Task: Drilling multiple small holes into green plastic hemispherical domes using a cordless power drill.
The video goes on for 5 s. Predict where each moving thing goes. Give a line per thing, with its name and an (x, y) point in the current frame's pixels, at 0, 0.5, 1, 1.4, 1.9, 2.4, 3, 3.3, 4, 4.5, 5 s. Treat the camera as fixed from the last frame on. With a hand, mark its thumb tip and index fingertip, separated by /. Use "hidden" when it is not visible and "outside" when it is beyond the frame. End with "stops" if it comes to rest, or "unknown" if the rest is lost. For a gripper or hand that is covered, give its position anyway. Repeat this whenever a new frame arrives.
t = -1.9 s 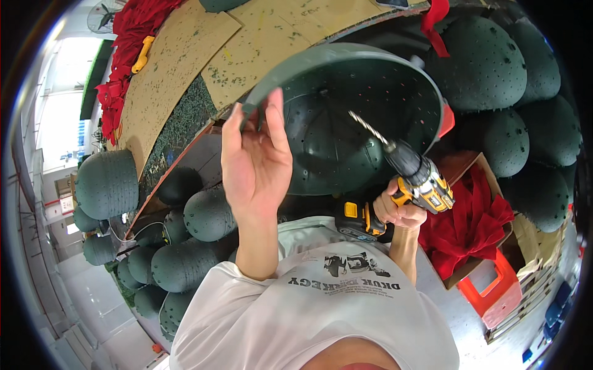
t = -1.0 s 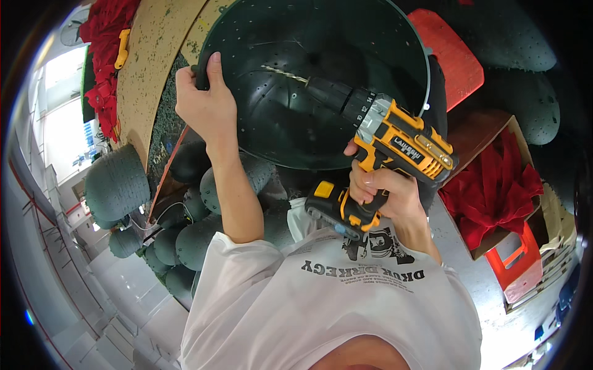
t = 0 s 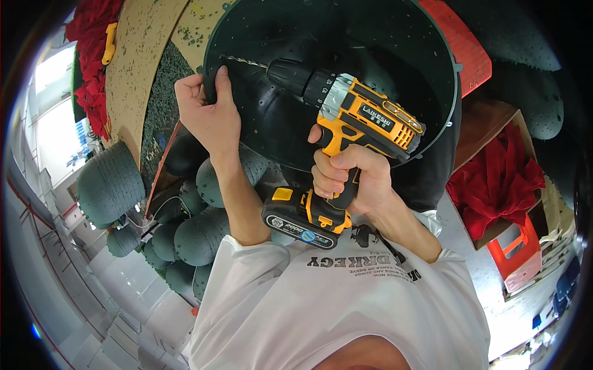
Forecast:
green perforated plastic dome: (332, 74) (333, 74) (329, 76) (207, 39) hidden outside outside (217, 2) outside outside outside
yellow and black cordless drill: (357, 118) (356, 116) (358, 132) (424, 175) (421, 159) (455, 137) (461, 138) (462, 138) (458, 139) (443, 142) (393, 131)
left hand: (223, 70)/(210, 77) (226, 69)/(211, 76) (223, 71)/(213, 76) (58, 101)/(56, 104) unknown
right hand: (339, 157)/(313, 137) (339, 156)/(314, 138) (336, 169)/(317, 149) (399, 219)/(377, 188) (398, 201)/(377, 172) (440, 166)/(425, 138) (450, 166)/(436, 139) (452, 169)/(438, 142) (442, 173)/(428, 145) (411, 164)/(401, 130) (366, 150)/(358, 140)

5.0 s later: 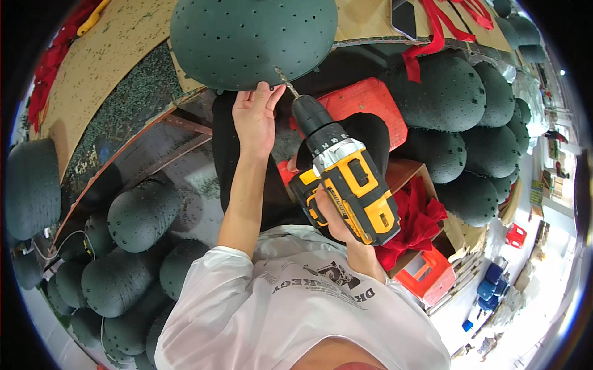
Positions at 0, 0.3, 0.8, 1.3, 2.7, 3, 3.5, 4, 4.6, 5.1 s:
green perforated plastic dome: (254, 35) (256, 38) (256, 39) (258, 43) (258, 28) outside (231, 53) (290, 162) (292, 167) (291, 169)
yellow and black cordless drill: (347, 180) (347, 178) (340, 179) (327, 154) (403, 182) (404, 189) (431, 217) (413, 141) (399, 133) (414, 139)
left hand: (264, 83)/(263, 73) (266, 82)/(265, 73) (270, 83)/(269, 75) (274, 87)/(269, 78) (258, 106)/(247, 76) (228, 30)/outside unknown
right hand: (323, 194)/(319, 186) (323, 195)/(319, 183) (330, 192)/(322, 181) (304, 178)/(312, 151) (379, 192)/(367, 177) (379, 203)/(368, 186) (396, 235)/(390, 210) (392, 131)/(391, 130) (380, 135)/(385, 128) (429, 191)/(432, 177)

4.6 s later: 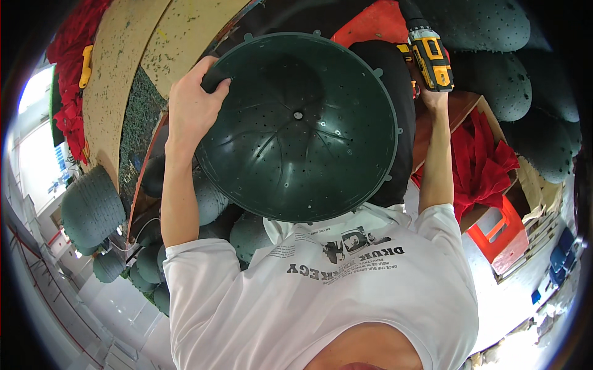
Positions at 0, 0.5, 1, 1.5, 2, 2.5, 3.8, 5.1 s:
right hand: (410, 65)/(415, 54) (481, 135)/(484, 114) (520, 353)/(534, 345) outside outside (491, 369)/(496, 369) (486, 349)/(483, 353) (302, 335)/(268, 319)

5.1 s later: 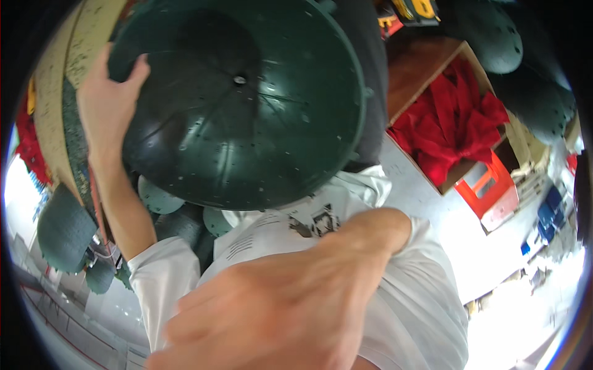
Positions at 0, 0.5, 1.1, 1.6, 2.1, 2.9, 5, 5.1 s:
green perforated plastic dome: (237, 97) (241, 95) (250, 84) (243, 89) (237, 91) (239, 77) (238, 71) (238, 71)
yellow and black cordless drill: (414, 11) (414, 11) (414, 11) outside (511, 214) (251, 130) (233, 119) (234, 120)
left hand: (148, 52)/(127, 39) (143, 56)/(123, 44) (154, 51)/(134, 42) (143, 62)/(130, 55) (159, 49)/(137, 46) (144, 87)/(131, 88) stops

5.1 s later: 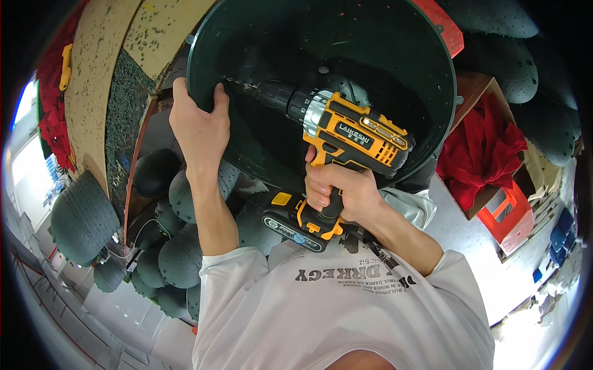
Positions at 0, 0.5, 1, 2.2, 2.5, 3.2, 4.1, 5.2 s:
green perforated plastic dome: (322, 88) (321, 84) (324, 82) (332, 78) (326, 77) (326, 80) (326, 83) outside
yellow and black cordless drill: (345, 131) (342, 127) (571, 213) (561, 222) (367, 152) (331, 137) (390, 175) (456, 51)
left hand: (219, 85)/(204, 85) (219, 84)/(202, 84) (220, 85)/(205, 77) (227, 85)/(208, 77) (224, 82)/(208, 76) (226, 83)/(212, 76) (225, 88)/(214, 83) (184, 57)/(177, 41)
right hand: (314, 170)/(307, 158) (312, 168)/(305, 155) (501, 210)/(513, 147) (511, 253)/(516, 201) (349, 190)/(332, 161) (320, 175)/(304, 155) (367, 214)/(357, 186) (438, 36)/(436, 40)

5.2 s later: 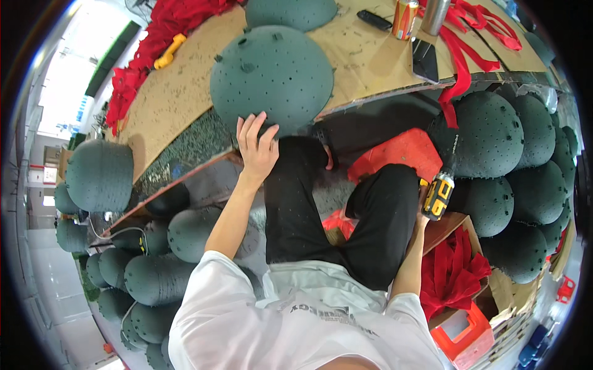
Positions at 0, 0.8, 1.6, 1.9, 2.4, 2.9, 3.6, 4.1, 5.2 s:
green perforated plastic dome: (271, 80) (265, 70) (273, 75) (275, 73) (271, 69) (273, 69) (269, 72) (273, 74) (289, 87)
yellow and black cordless drill: (437, 194) (441, 197) (438, 196) (437, 197) (438, 196) (438, 197) (438, 197) (438, 195) (370, 229)
left hand: (268, 137)/(274, 126) (254, 108)/(255, 94) (218, 120)/(225, 101) (211, 105)/(221, 90) (203, 101)/(214, 91) (206, 99)/(218, 87) (202, 100)/(211, 92) (212, 106)/(221, 95) (308, 23)/(301, 26)
right hand: (429, 182)/(427, 185) (432, 181)/(430, 184) (435, 186)/(434, 189) (438, 192)/(437, 195) (437, 194)/(436, 196) (434, 195)/(433, 197) (433, 194)/(433, 196) (431, 189)/(431, 190) (347, 223)/(354, 209)

